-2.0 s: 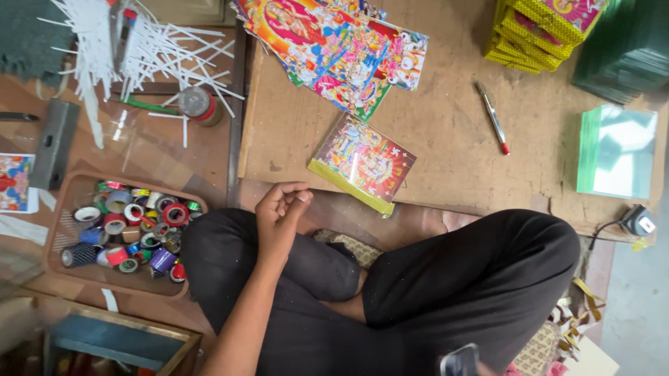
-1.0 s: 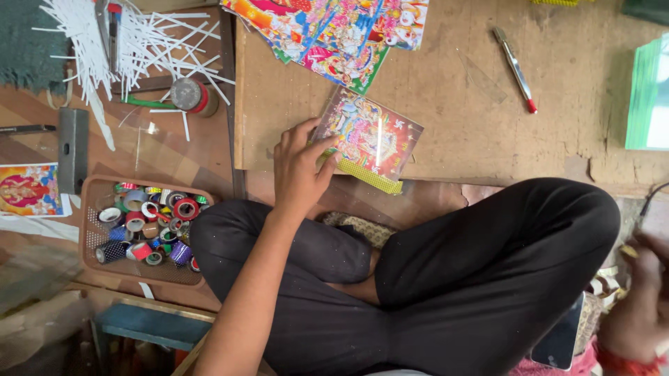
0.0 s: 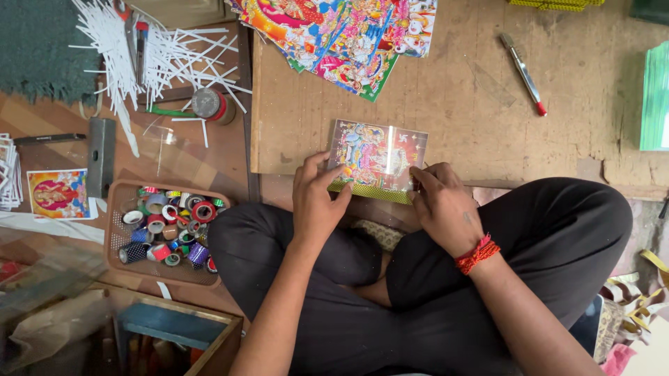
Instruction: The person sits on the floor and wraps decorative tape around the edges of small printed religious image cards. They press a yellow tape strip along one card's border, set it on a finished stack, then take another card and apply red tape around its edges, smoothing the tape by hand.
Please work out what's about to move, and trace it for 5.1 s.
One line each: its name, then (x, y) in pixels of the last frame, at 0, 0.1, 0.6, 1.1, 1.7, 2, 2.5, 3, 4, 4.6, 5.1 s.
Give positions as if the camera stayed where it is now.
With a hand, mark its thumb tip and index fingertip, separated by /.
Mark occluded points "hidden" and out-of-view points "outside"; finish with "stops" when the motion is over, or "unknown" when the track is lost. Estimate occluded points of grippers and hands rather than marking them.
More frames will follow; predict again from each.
glass-covered red deity picture card: (376, 160) (376, 160) (369, 161) (366, 161) (368, 159) (367, 161) (368, 161) (377, 161) (372, 158) (367, 159) (360, 162)
left hand: (350, 185)/(342, 166) (346, 187)/(340, 168) (338, 190)/(334, 170) (335, 190)/(329, 172) (337, 190)/(327, 173) (336, 193)/(326, 175) (333, 162)/(323, 140) (330, 144)/(332, 130) (337, 143)/(334, 116) (327, 137)/(329, 118) (322, 142)/(320, 121)
right hand: (413, 194)/(413, 170) (413, 193)/(412, 172) (397, 199)/(393, 156) (396, 199)/(390, 157) (397, 200)/(388, 156) (400, 201)/(386, 157) (397, 202)/(388, 156) (402, 205)/(396, 160) (387, 196)/(383, 166) (342, 198)/(334, 172) (302, 188)/(312, 158)

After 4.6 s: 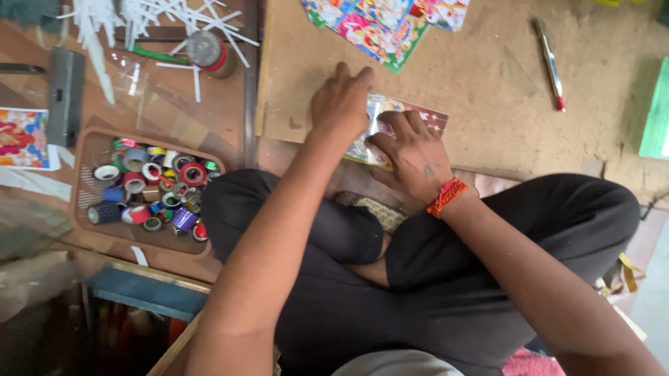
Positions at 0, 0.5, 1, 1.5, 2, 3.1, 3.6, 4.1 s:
glass-covered red deity picture card: (397, 134) (384, 136) (377, 134) (375, 136) (382, 140) (483, 235) (482, 292) (506, 302)
yellow patterned tape roll: hidden hidden hidden hidden hidden (597, 179) (502, 250) (448, 254)
left hand: (359, 104)/(365, 82) (351, 110)/(353, 85) (343, 105)/(351, 85) (345, 108)/(352, 86) (352, 108)/(356, 89) (400, 284)/(392, 262) (494, 338)/(463, 296) (491, 286)/(476, 237)
right hand: (376, 173)/(372, 143) (330, 158)/(347, 125) (368, 170)/(374, 134) (386, 182)/(374, 109) (324, 162)/(352, 112) (502, 254)/(504, 220) (514, 328)/(540, 325) (513, 307)/(529, 301)

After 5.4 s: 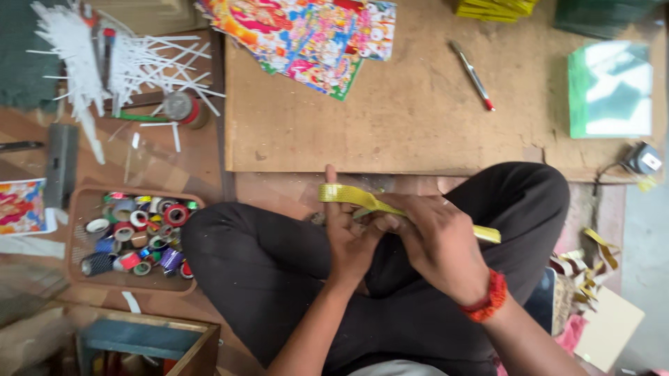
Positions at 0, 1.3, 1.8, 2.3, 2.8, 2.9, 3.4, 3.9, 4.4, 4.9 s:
glass-covered red deity picture card: (423, 221) (414, 240) (391, 227) (366, 244) (359, 237) (354, 237) (338, 235) (331, 238) (326, 239) (325, 240)
yellow patterned tape roll: (331, 193) (335, 213) (285, 208) (343, 190) (337, 185) (309, 178) (265, 194) (258, 202) (264, 199) (262, 197)
left hand: (390, 218)/(329, 170) (366, 228)/(349, 194) (346, 218)/(283, 174) (375, 233)/(353, 168) (338, 205)/(341, 183) (324, 198)/(307, 168) (301, 201)/(266, 171) (294, 207)/(257, 178) (295, 204)/(265, 178) (294, 202)/(259, 174)
right hand: (398, 226)/(386, 195) (473, 246)/(487, 235) (456, 228)/(509, 215) (358, 253)/(360, 236) (355, 249)/(358, 230) (355, 246)/(357, 226) (345, 245)/(348, 229) (338, 246)/(339, 231) (361, 226)/(361, 206) (363, 230)/(348, 199)

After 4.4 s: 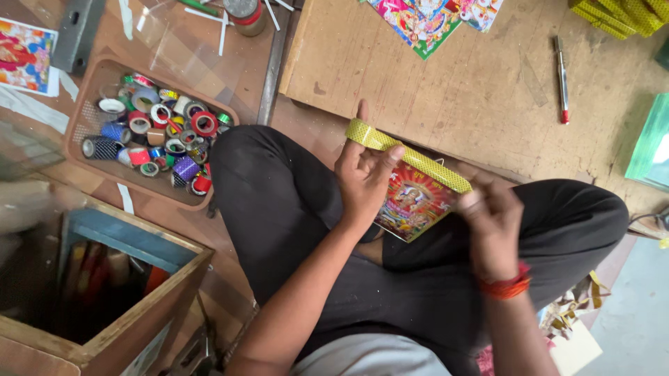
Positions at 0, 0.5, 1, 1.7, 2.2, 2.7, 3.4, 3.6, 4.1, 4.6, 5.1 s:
glass-covered red deity picture card: (416, 196) (413, 197) (420, 200) (417, 196) (444, 208) (488, 146) (487, 113) (488, 109) (481, 112) (453, 106) (455, 109)
yellow patterned tape roll: (361, 132) (360, 128) (369, 123) (367, 130) (383, 139) (395, 79) (398, 63) (394, 64) (383, 68) (376, 64) (373, 68)
small clear glass strip: (528, 84) hidden hidden hidden hidden hidden (588, 79) (595, 126) (544, 125) (521, 124) (532, 130)
left hand: (398, 148)/(367, 108) (399, 145)/(360, 102) (392, 136)/(372, 100) (413, 153)/(374, 106) (433, 166)/(389, 111) (473, 114)/(392, 43) (471, 91)/(393, 29) (468, 90)/(392, 30) (452, 94)/(382, 35) (443, 90)/(378, 32) (441, 93)/(373, 35)
right hand: (464, 194)/(464, 173) (460, 200)/(449, 162) (401, 157)/(411, 145) (431, 204)/(417, 163) (486, 232)/(490, 220) (565, 100)/(577, 68) (611, 59)/(604, 45) (620, 106)/(619, 93) (558, 98)/(570, 105) (503, 97)/(535, 97) (508, 100)/(546, 107)

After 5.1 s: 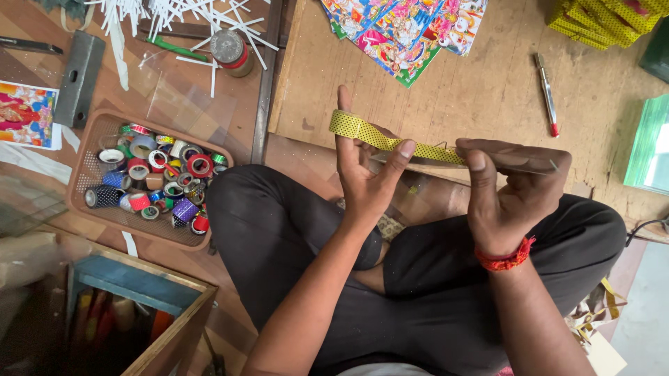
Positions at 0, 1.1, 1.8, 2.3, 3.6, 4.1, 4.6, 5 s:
glass-covered red deity picture card: (426, 160) (407, 158) (446, 150) (452, 158) (415, 180) (406, 215) (395, 257) (401, 257)
yellow patterned tape roll: (345, 124) (336, 122) (352, 114) (361, 123) (343, 145) (296, 203) (285, 241) (294, 231)
left hand: (412, 145)/(343, 92) (401, 145)/(334, 91) (419, 137)/(352, 84) (428, 143)/(356, 91) (405, 177)/(335, 121) (361, 222)/(272, 149) (364, 256)/(268, 213) (378, 259)/(284, 185)
right hand: (476, 150)/(512, 157) (445, 137)/(477, 147) (451, 169)/(458, 145) (463, 171)/(461, 148) (428, 189)/(395, 159) unknown

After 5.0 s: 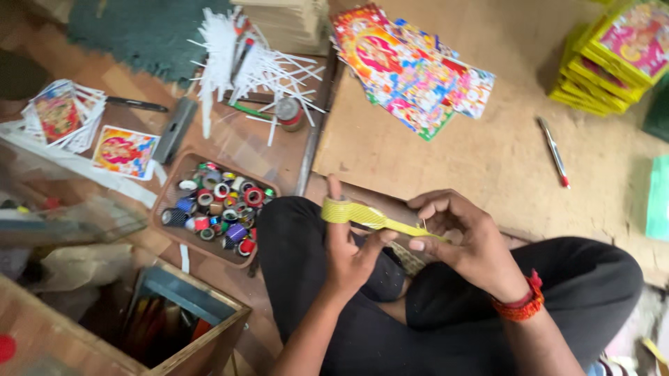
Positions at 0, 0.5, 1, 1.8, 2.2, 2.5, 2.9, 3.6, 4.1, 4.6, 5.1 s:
glass-covered red deity picture card: (408, 232) (427, 241) (437, 246) (404, 233) (401, 236) (398, 236) (401, 236) (409, 248) (407, 250) (416, 197) (426, 171)
yellow patterned tape roll: (336, 210) (346, 206) (354, 207) (348, 177) (340, 184) (336, 185) (342, 186) (358, 194) (355, 196) (351, 159) (356, 141)
left hand: (391, 232)/(331, 181) (410, 234)/(336, 177) (413, 237)/(349, 176) (346, 179)/(349, 166) (366, 194)/(345, 167) (361, 195)/(341, 169) (367, 197)/(342, 169) (383, 206)/(362, 178) (364, 201)/(358, 181) (394, 175)/(351, 142) (390, 145)/(356, 122)
right hand: (415, 245)/(422, 221) (437, 243)/(445, 231) (438, 254)/(439, 241) (435, 253)/(437, 241) (429, 253)/(431, 245) (426, 254)/(428, 245) (427, 259)/(429, 244) (453, 251)/(444, 229) (371, 213)/(386, 210) (420, 185)/(431, 189) (400, 173)/(403, 140)

